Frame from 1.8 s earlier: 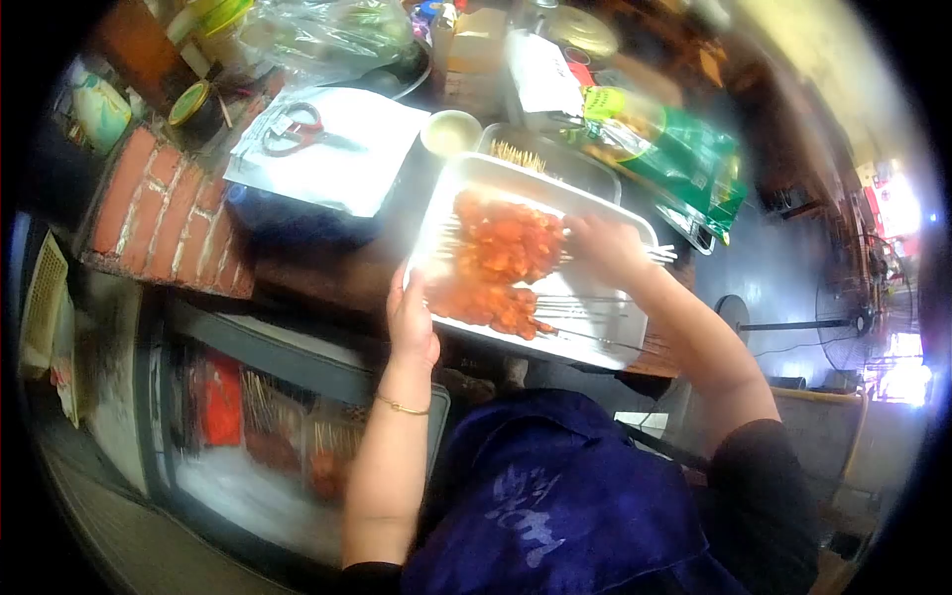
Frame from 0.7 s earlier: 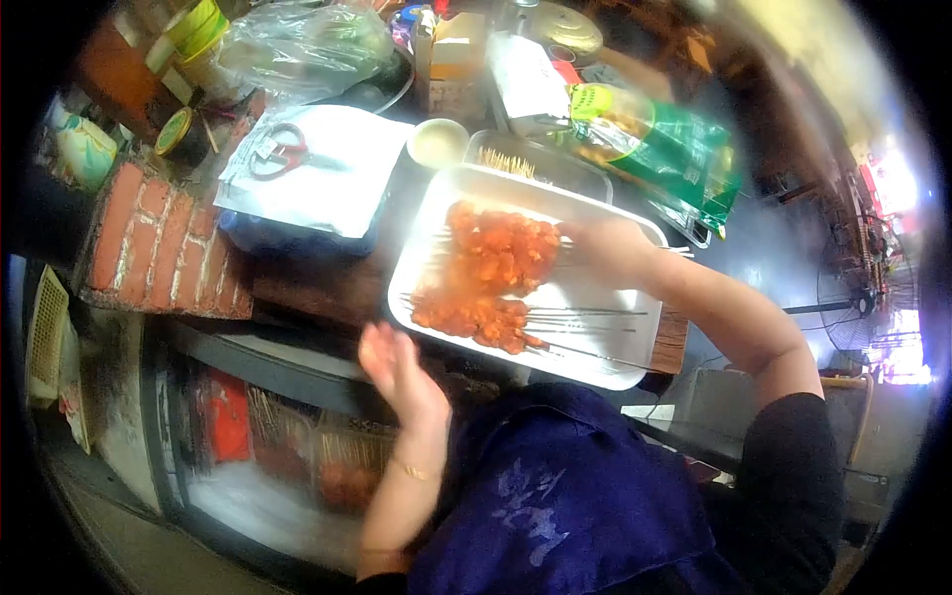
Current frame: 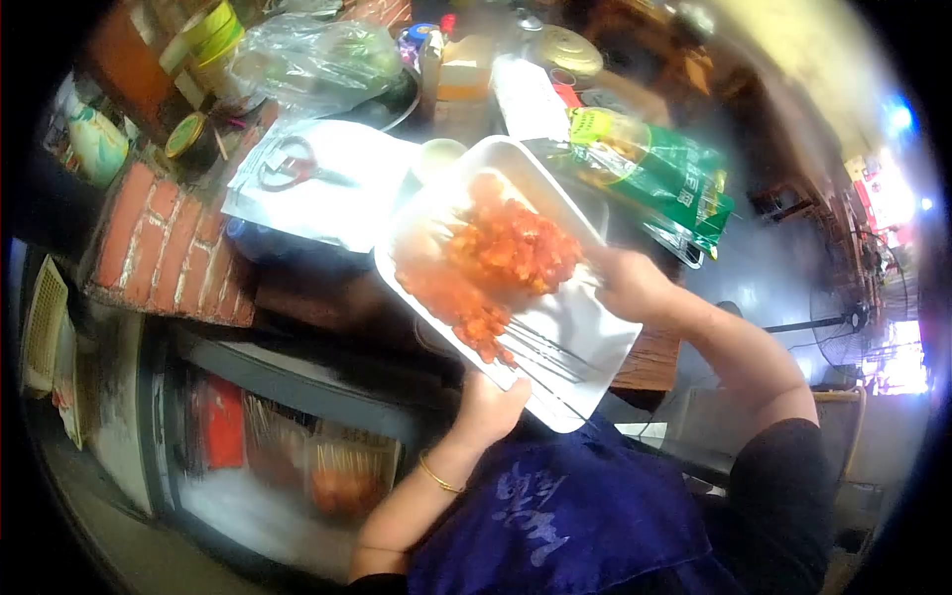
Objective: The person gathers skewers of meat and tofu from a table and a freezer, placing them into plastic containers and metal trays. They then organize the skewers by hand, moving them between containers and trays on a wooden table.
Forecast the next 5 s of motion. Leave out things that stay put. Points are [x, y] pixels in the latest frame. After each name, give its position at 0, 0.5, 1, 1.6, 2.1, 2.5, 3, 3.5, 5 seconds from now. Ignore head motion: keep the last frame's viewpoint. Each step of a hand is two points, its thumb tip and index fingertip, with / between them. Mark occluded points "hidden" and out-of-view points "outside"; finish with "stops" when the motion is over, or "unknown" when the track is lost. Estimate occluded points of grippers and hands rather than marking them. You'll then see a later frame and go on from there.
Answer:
white rectangular tray: [509, 283] [514, 279] [513, 282] [525, 296] [542, 312] [533, 304] [535, 268] [556, 245] [457, 247]
large bunch of orange marinated skewers: [524, 248] [527, 241] [532, 281] stops
small bunch of orange marinated skewers: [467, 309] [467, 309] [476, 325] [496, 325] [549, 316] [516, 321] [522, 293] [523, 276] hidden
clear container of marinated meat skewers: [275, 446] [275, 446] [275, 446] [275, 446] [275, 446] [275, 446] [275, 446] [275, 446] [298, 482]
left hand: [517, 380]/[509, 352] [542, 375]/[517, 334] [546, 373]/[527, 333] [554, 387]/[526, 340] [549, 395]/[537, 347] [546, 378]/[534, 344] [583, 357]/[582, 337] [477, 475]/[465, 448] outside
right hand: [605, 286]/[584, 250] [591, 291]/[593, 250] [564, 387]/[557, 324] [549, 372]/[550, 344] [585, 380]/[557, 346] [565, 368]/[562, 322] [574, 326]/[571, 286] [586, 303]/[579, 263] [356, 462]/[351, 457]

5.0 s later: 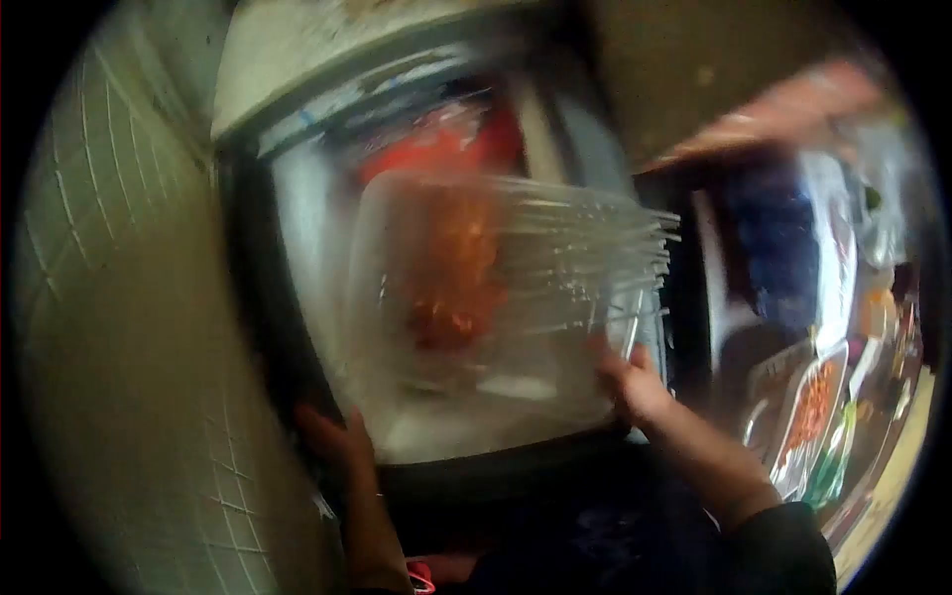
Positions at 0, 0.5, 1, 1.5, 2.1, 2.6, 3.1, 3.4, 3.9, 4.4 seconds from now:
clear container of marinated meat skewers: [498, 297] [725, 376] [781, 395] [766, 396] [802, 431] stops
clear container of raw red meat skewers: hidden hidden hidden hidden hidden [404, 139] [404, 139] [404, 139] [407, 146] [427, 175]
left hand: [345, 412]/[300, 406] [622, 367]/[645, 308] [743, 470]/[765, 409] [633, 386]/[641, 364] [343, 367]/[321, 348] [336, 355]/[301, 326] [341, 357]/[304, 326] [339, 355]/[303, 323] [342, 363]/[305, 332] [341, 362]/[305, 332]
right hand: [598, 363]/[588, 349] [749, 478]/[752, 452] [831, 425]/[829, 434] [853, 427]/[867, 421] [526, 411]/[518, 397] [522, 361]/[523, 356] [489, 255]/[493, 254] [405, 142]/[410, 151] [410, 139]/[409, 140] [435, 198]/[432, 192]

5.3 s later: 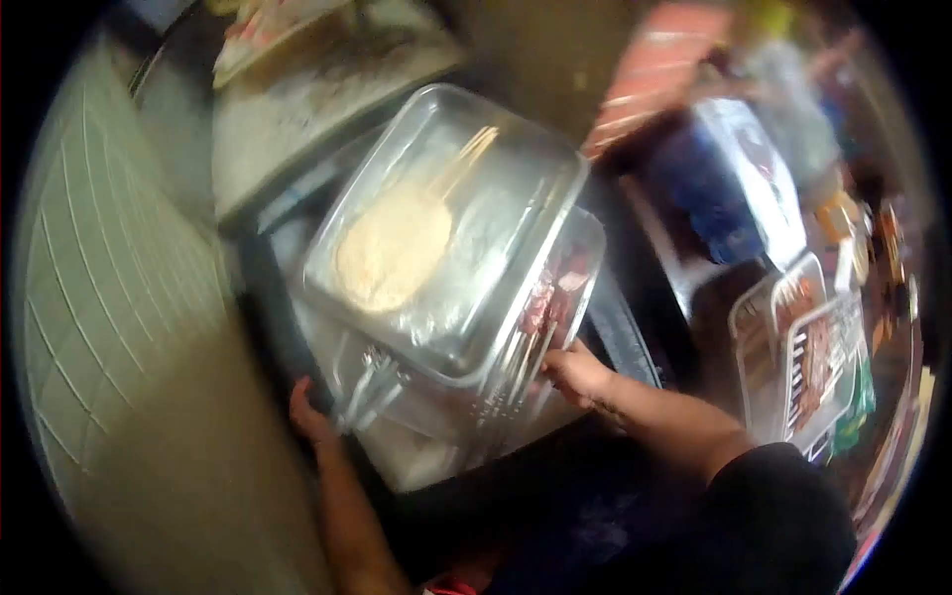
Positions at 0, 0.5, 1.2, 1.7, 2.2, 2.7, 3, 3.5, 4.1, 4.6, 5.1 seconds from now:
metal tray with pale tofu skewers: [443, 235] [510, 232] [391, 207] [387, 166] [413, 175] [707, 254] [784, 199] [880, 184] [804, 247] [841, 330] [880, 391]
clear container of raw red meat skewers: [498, 342] [605, 297] [715, 271] [848, 363] [857, 401] [853, 408] [842, 444] [829, 474] [836, 463] [837, 455] [831, 488]
left hand: [293, 385]/[296, 368] [400, 281]/[408, 242] [346, 320]/[321, 290] [351, 259]/[333, 240] [365, 243]/[358, 222] [671, 295]/[654, 230] [817, 269]/[795, 210] [901, 300]/[893, 291] [814, 292]/[804, 252] [845, 415]/[842, 374] [872, 427]/[875, 398]
right hand: [534, 359]/[525, 334] [648, 336]/[631, 308] [785, 349]/[776, 322] [865, 446]/[857, 436] [854, 470]/[850, 455] [847, 462]/[846, 452] [833, 492]/[834, 482] [818, 517]/[817, 510] [818, 510]/[819, 500] [825, 495]/[827, 485] [817, 524]/[820, 515]

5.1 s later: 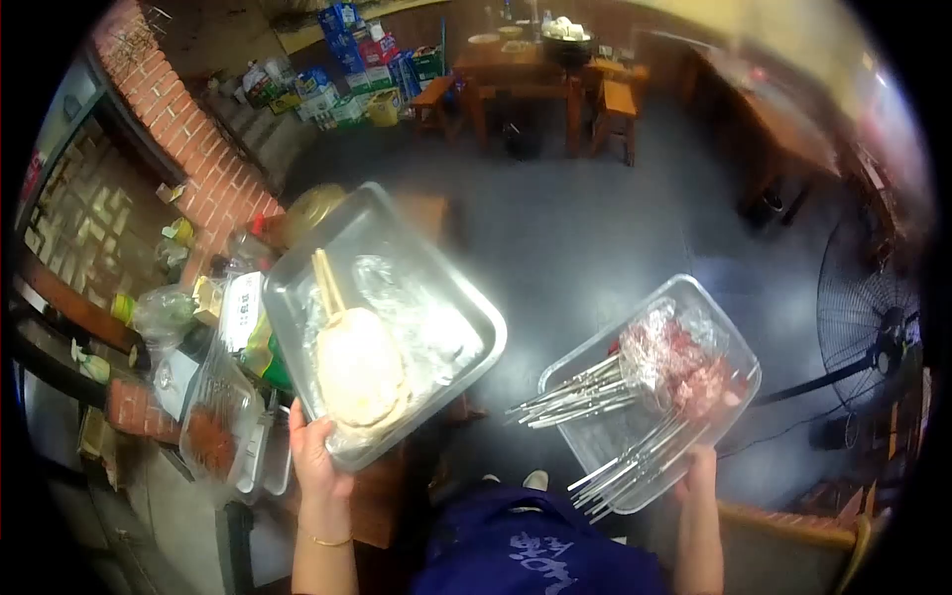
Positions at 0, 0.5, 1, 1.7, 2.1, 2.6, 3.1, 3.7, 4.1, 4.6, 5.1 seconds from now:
metal tray with pale tofu skewers: [382, 324] [471, 228] [557, 119] [621, 70] [689, 75] [741, 103] [752, 119] [760, 110] stops
clear container of raw red meat skewers: [652, 390] [684, 318] [701, 213] [733, 133] [758, 131] [779, 143] [779, 145] [783, 136] stops
bunch of fatty raw meat skewers: [704, 402] [704, 402] [704, 402] [704, 402] [704, 402] [704, 402] [704, 402] [790, 148] [804, 138] [813, 127] [797, 107]
left hand: [326, 420]/[309, 385] [446, 278]/[422, 264] [529, 138]/[521, 127] [608, 73]/[597, 72] [668, 63]/[669, 63] [724, 83]/[727, 86] [737, 96]/[739, 99] [760, 116]/[767, 123] [760, 119]/[767, 127] [765, 118]/[772, 126] [792, 111]/[790, 113]
right hand: [683, 450]/[681, 430] [712, 357]/[706, 345] [719, 237]/[713, 234] [750, 145]/[748, 144] [766, 136]/[765, 137] [787, 147]/[787, 149] [791, 152]/[791, 157] [773, 139]/[788, 150] [792, 130]/[799, 140] [793, 115]/[801, 124] [772, 101]/[789, 110]

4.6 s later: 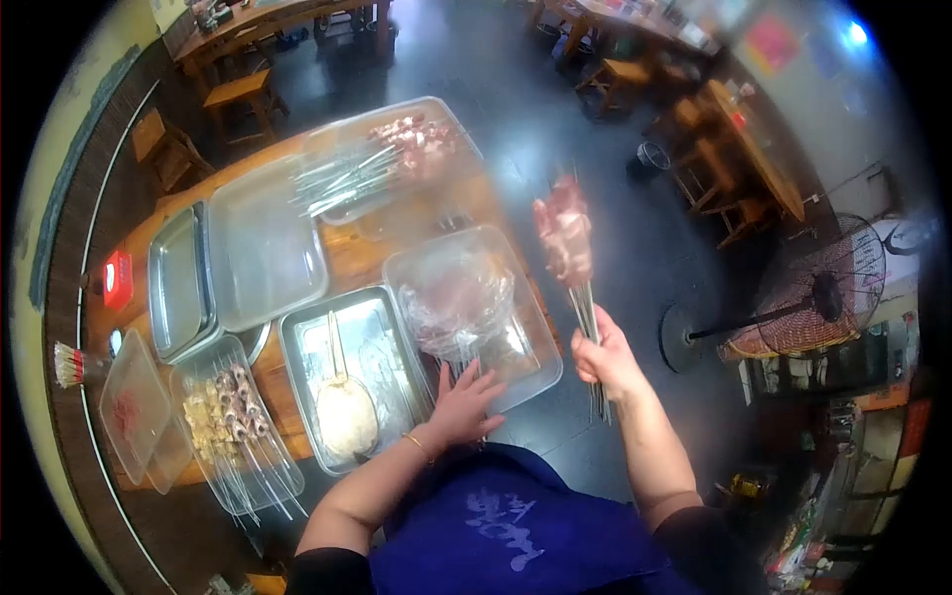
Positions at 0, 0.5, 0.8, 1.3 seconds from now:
bunch of fatty raw meat skewers: [568, 245] [396, 253] [369, 114] [400, 127]
left hand: [503, 417]/[502, 384] [450, 303]/[451, 310] [362, 165]/[350, 170] [375, 151]/[381, 128]
right hand: [573, 346]/[572, 306] [471, 410]/[497, 339] [509, 415]/[519, 378] [534, 434]/[539, 408]

